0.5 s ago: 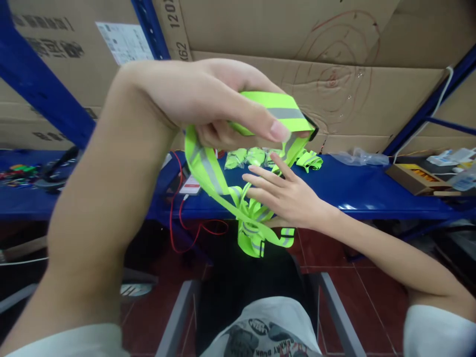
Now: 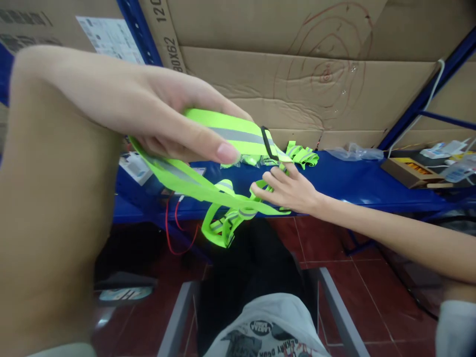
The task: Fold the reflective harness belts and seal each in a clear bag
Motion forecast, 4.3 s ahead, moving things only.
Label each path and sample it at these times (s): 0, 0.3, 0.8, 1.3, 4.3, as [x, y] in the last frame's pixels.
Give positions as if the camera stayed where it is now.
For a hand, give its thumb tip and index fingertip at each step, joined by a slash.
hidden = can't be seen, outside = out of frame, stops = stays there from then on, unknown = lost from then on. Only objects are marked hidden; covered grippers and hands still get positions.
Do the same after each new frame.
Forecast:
neon green reflective harness belt: [234, 178] [257, 171] [279, 165] [276, 171] [257, 160]
right hand: [270, 186]/[255, 188] [284, 155]/[291, 150] [312, 127]/[309, 128] [282, 113]/[285, 113] [333, 147]/[332, 140]

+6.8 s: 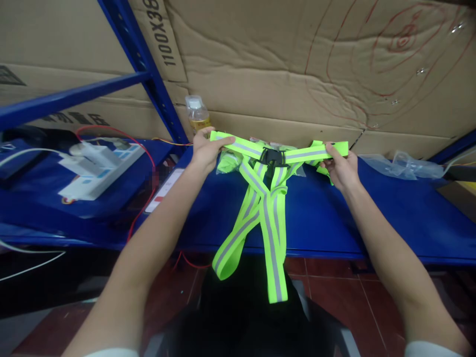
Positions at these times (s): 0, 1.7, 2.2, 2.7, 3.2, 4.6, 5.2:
neon green reflective harness belt: [269, 178] [270, 201] [273, 204] [275, 209] [276, 211] [278, 219] [280, 210]
right hand: [324, 145]/[326, 146] [315, 156]/[316, 163] [292, 173]/[305, 171] [316, 158]/[302, 173] [281, 190]/[278, 179] [280, 200]/[273, 188] [278, 186]/[287, 185]

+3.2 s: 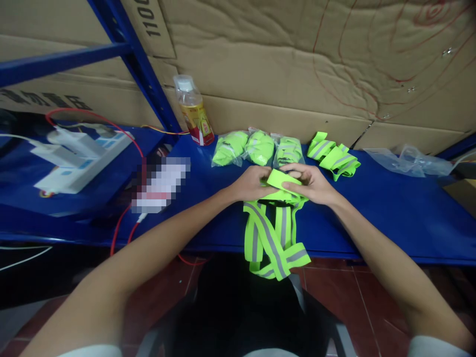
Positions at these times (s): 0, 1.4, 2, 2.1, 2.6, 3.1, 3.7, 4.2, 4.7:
left hand: [280, 189]/[276, 188] [273, 181]/[265, 190] [270, 177]/[257, 183] [268, 176]/[255, 182] [268, 177]/[253, 180] [271, 177]/[277, 172] [272, 182]/[270, 177] [271, 172]/[272, 172] [269, 179]/[272, 177]
right hand: [281, 187]/[279, 174] [280, 198]/[272, 183] [278, 182]/[287, 180] [278, 182]/[289, 182] [280, 193]/[296, 187] [280, 185]/[291, 180] [286, 184]/[291, 191] [288, 183]/[288, 182] [286, 184]/[282, 187]

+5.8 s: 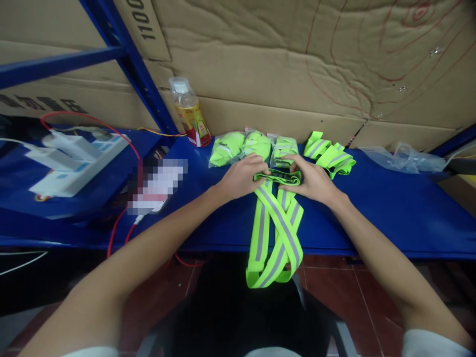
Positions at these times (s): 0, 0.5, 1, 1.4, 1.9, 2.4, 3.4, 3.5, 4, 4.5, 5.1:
neon green reflective harness belt: [277, 206] [280, 205] [278, 205] [279, 205] [281, 204] [266, 195] [272, 187] [274, 186] [272, 182] [271, 176] [272, 163]
left hand: [264, 176]/[267, 177] [269, 185]/[264, 183] [265, 179]/[275, 165] [271, 181]/[273, 165] [269, 195]/[272, 190] [261, 180]/[264, 172] [256, 184]/[256, 178] [257, 185]/[255, 180] [264, 192]/[263, 168] [265, 188]/[263, 165] [274, 174]/[261, 151]
right hand: [279, 188]/[281, 165] [281, 195]/[284, 179] [284, 180]/[282, 173] [282, 185]/[281, 177] [289, 191]/[281, 172] [279, 189]/[283, 176] [285, 184]/[281, 176] [285, 185]/[283, 177] [282, 192]/[278, 176] [281, 189]/[282, 166] [284, 174]/[286, 163]

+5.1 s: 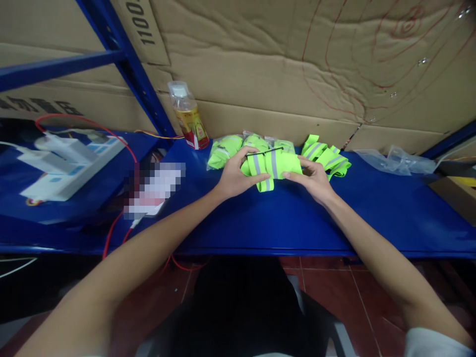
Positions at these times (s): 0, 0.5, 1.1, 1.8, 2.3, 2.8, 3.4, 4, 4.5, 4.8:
neon green reflective harness belt: [270, 166] [272, 160] [288, 164] [283, 175] [268, 168] [268, 163] [281, 191] [271, 171] [264, 165] [274, 176]
clear plastic bag: [388, 161] [388, 161] [388, 161] [388, 161] [385, 160] [308, 144] [309, 173] [304, 186] [307, 193] [301, 191]
left hand: [272, 176]/[259, 154] [272, 172]/[257, 152] [280, 187]/[282, 167] [275, 193]/[282, 160] [265, 182]/[262, 155] [266, 180]/[262, 149] [274, 197]/[283, 173] [266, 186]/[267, 159] [262, 179]/[259, 155] [268, 191]/[272, 161]
right hand: [282, 176]/[284, 166] [289, 156]/[276, 160] [297, 156]/[292, 154] [270, 194]/[274, 150] [362, 158]/[363, 156] [323, 151]/[332, 137] [313, 165]/[314, 167] [306, 159]/[316, 157] [281, 181]/[296, 191] [289, 178]/[294, 186]

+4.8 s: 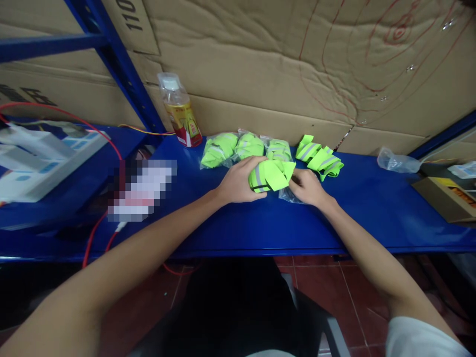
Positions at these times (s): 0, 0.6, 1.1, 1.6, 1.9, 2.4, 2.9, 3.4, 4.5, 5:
neon green reflective harness belt: [270, 176] [262, 167] [268, 175] [267, 181] [267, 172] [267, 169] [275, 169] [281, 174] [275, 172] [278, 165]
clear plastic bag: [297, 191] [295, 190] [299, 181] [316, 169] [309, 161] [297, 149] [301, 147] [305, 152] [280, 167] [282, 161]
left hand: [263, 191]/[268, 161] [260, 183]/[261, 153] [261, 189]/[269, 160] [263, 190]/[271, 164] [260, 184]/[264, 152] [265, 184]/[257, 163] [277, 190]/[262, 168] [275, 201]/[275, 165] [258, 195]/[254, 184] [267, 186]/[254, 184]
right hand: [285, 178]/[290, 186] [278, 182]/[284, 191] [291, 170]/[297, 181] [284, 180]/[288, 186] [280, 180]/[281, 182] [272, 193]/[281, 194] [281, 169]/[275, 156] [280, 167]/[278, 161] [262, 202]/[260, 181] [277, 168]/[286, 146]

